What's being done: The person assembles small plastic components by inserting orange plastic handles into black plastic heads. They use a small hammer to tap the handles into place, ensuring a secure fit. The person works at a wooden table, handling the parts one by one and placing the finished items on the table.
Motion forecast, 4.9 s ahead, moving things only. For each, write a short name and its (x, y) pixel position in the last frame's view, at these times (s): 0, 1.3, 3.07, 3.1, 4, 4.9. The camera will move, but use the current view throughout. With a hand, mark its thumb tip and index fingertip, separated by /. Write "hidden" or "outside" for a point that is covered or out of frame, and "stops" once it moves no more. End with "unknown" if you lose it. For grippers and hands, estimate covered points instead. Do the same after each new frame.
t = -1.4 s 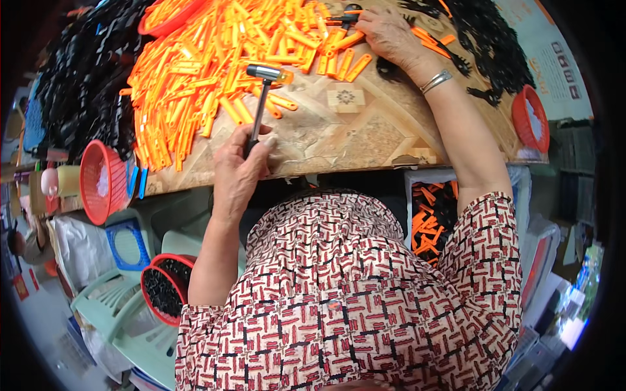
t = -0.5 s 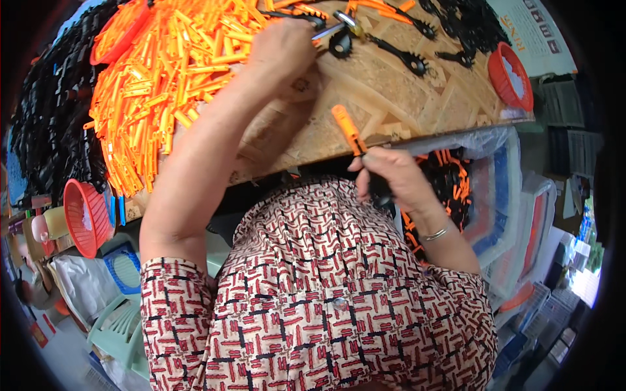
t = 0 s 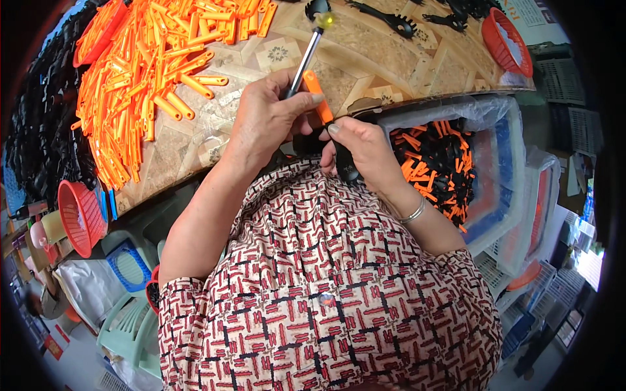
small hammer: (307, 57) (279, 97) (273, 16) (273, 18) (303, 68) (308, 65)
black pasta server with orange handle: (318, 7) (318, 7) (344, 108) (339, 117) (332, 131) (333, 129)
orange plastic handle cover: hidden hidden (270, 26) (269, 31) (317, 103) (317, 102)
left hand: (323, 96)/(316, 92) (253, 136)/(268, 109) (268, 34)/(258, 31) (270, 39)/(262, 36) (321, 93)/(314, 95) (319, 89)/(301, 89)
right hand: (334, 126)/(323, 141) (330, 122)/(330, 144) (344, 103)/(351, 112) (340, 122)/(345, 133) (327, 133)/(329, 146) (330, 116)/(329, 139)

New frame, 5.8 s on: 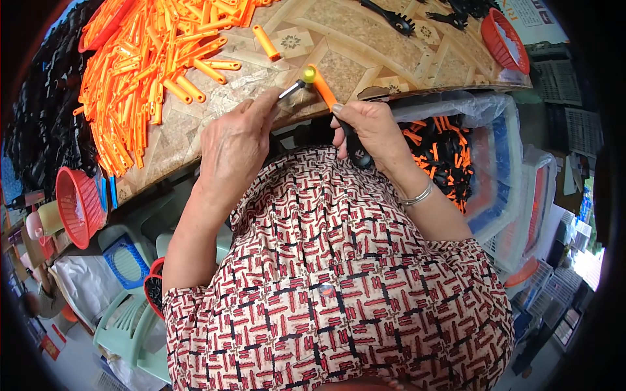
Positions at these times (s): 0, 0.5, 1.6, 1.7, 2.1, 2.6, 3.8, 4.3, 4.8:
small hammer: (290, 92) (266, 64) (215, 76) (226, 73) (262, 18) (273, 24) (277, 6) outside outside
black pasta server with orange handle: hidden hidden outside outside outside (345, 119) (341, 109) (352, 95) (350, 22)
orange plastic handle cover: (266, 42) (266, 42) (266, 42) (266, 42) (266, 42) (285, 56) (224, 72) stops
left hand: (263, 111)/(272, 87) (251, 104)/(257, 59) (243, 97)/(242, 90) (250, 95)/(252, 92) (262, 44)/(254, 25) (278, 54)/(263, 47) (276, 21)/(266, 10) (275, 2)/outside outside
right hand: (336, 106)/(333, 126) (333, 111)/(329, 128) outside outside outside (356, 129)/(347, 125) (351, 117)/(349, 121) (363, 102)/(360, 112) (359, 30)/(350, 39)

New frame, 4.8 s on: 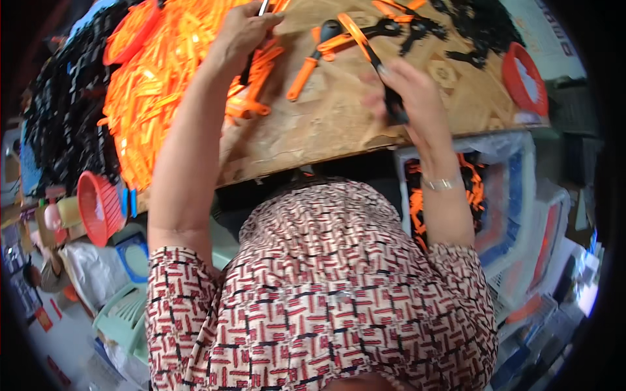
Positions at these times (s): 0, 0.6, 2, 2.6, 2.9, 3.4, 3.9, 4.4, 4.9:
small hammer: (261, 12) (305, 89) (313, 103) (315, 103) (281, 109) (316, 114) (289, 144) (294, 144) (306, 147)
black pasta server with orange handle: (375, 63) (341, 154) (335, 161) (334, 160) (336, 160) (335, 160) (338, 161) (337, 158) (350, 165)
orange plastic handle cover: (279, 8) (315, 117) (324, 132) (326, 131) (321, 134) (325, 141) (323, 134) (324, 136) (338, 147)
left hand: (275, 18)/(274, 24) (323, 112)/(322, 89) (335, 127)/(322, 121) (334, 126)/(323, 117) (299, 122)/(293, 106) (320, 133)/(314, 121) (281, 161)/(284, 138) (285, 160)/(288, 139) (292, 163)/(297, 146)
right hand: (382, 69)/(373, 76) (349, 163)/(339, 160) (337, 164)/(329, 168) (334, 151)/(331, 172) (334, 154)/(336, 175) (331, 150)/(332, 173) (335, 156)/(334, 171) (333, 153)/(332, 168) (348, 161)/(347, 174)

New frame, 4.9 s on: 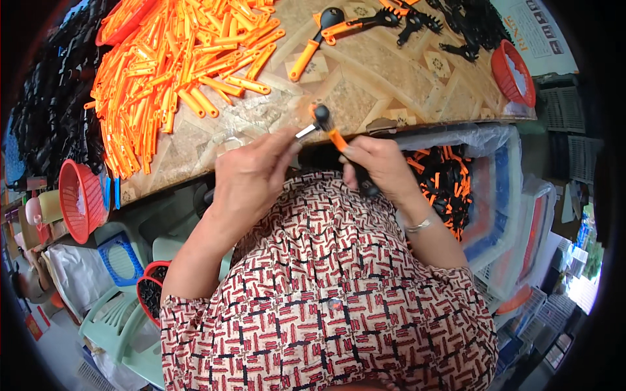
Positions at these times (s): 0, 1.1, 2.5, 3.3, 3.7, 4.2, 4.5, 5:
small hammer: (305, 131) (218, 50) (254, 45) (306, 89) (314, 96) (336, 102) (330, 97) (282, 100)
black pasta server with orange handle: (316, 41) outside (351, 129) (341, 148) stops
orange plastic handle cover: hidden hidden (273, 63) (328, 123) (327, 127) (333, 132) (331, 125) (327, 120)
left hand: (290, 147)/(295, 129) (232, 61)/(225, 69) (287, 55)/(279, 42) (326, 101)/(317, 106) (330, 120)/(326, 115) (330, 120)/(322, 111) (319, 107)/(317, 97) (269, 128)/(290, 88)
right hand: (345, 148)/(344, 162) outside (352, 146)/(345, 138) (338, 156)/(334, 165) (343, 156)/(334, 163) (342, 150)/(335, 163) (341, 142)/(339, 164) (339, 141)/(337, 163)

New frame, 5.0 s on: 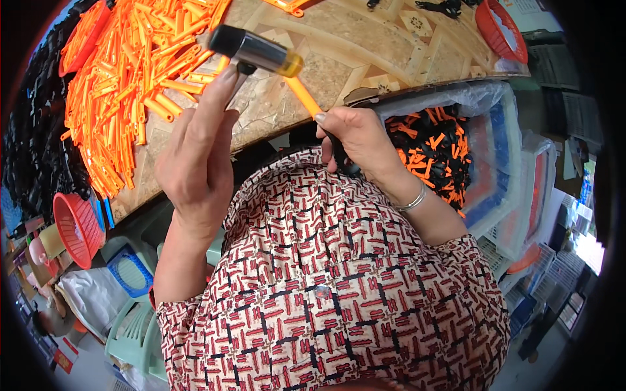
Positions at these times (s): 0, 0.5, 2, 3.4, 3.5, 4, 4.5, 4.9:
small hammer: (238, 85) (295, 112) (308, 10) (230, 74) (262, 94) (281, 99) (264, 83) (214, 82)
black pasta server with orange handle: (299, 3) (299, 3) (358, 110) (330, 114) (332, 114) (332, 114) (332, 114) (435, 117)
orange plastic handle cover: (284, 7) (284, 7) (305, 18) (305, 89) (308, 90) (317, 103) (308, 94) (400, 106)
left hand: (233, 117)/(238, 71) (264, 135)/(289, 106) (298, 17)/(296, 9) (247, 80)/(248, 58) (265, 124)/(263, 86) (263, 125)/(280, 93) (253, 114)/(270, 84) (218, 100)/(214, 78)
right hand: (318, 115)/(321, 139) (320, 116)/(320, 137) (358, 124)/(355, 103) (323, 122)/(321, 98) (325, 122)/(322, 98) (323, 120)/(316, 95) (325, 124)/(323, 80) (424, 134)/(411, 110)

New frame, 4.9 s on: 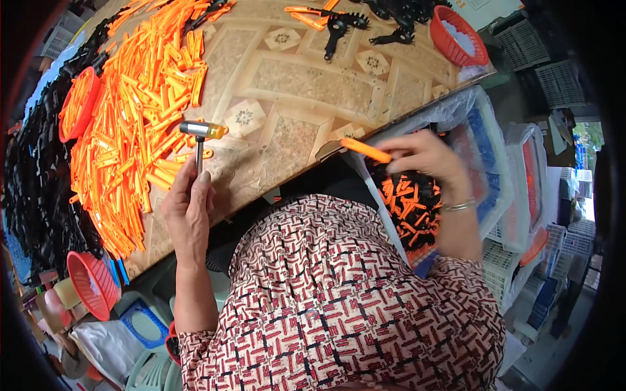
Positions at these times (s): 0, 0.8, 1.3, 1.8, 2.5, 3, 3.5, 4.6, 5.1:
small hammer: (200, 158) (221, 160) (203, 146) (222, 73) (284, 131) (283, 131) (291, 134) (258, 159) (264, 156)
black pasta server with orange handle: (328, 14) (230, 65) (293, 12) (302, 169) (299, 171) (299, 174) (299, 172) (299, 176) (318, 176)
black pasta server head: (335, 35) (274, 94) (248, 93) stops
orange plastic handle cover: hidden hidden (223, 84) (224, 88) (283, 160) (283, 163) (285, 161) (285, 159) (300, 161)
left hand: (205, 175)/(199, 154) (227, 176)/(217, 157) (219, 158)/(218, 154) (217, 89)/(214, 80) (276, 149)/(276, 142) (278, 157)/(280, 148) (281, 151)/(280, 142) (239, 192)/(254, 163) (244, 189)/(247, 156)
right hand: (391, 171)/(377, 150) (234, 80)/(227, 60) (290, 6)/(284, 2) (308, 165)/(297, 153) (298, 170)/(290, 160) (298, 171)/(289, 163) (297, 162)/(294, 165) (300, 170)/(301, 189) (319, 171)/(327, 190)

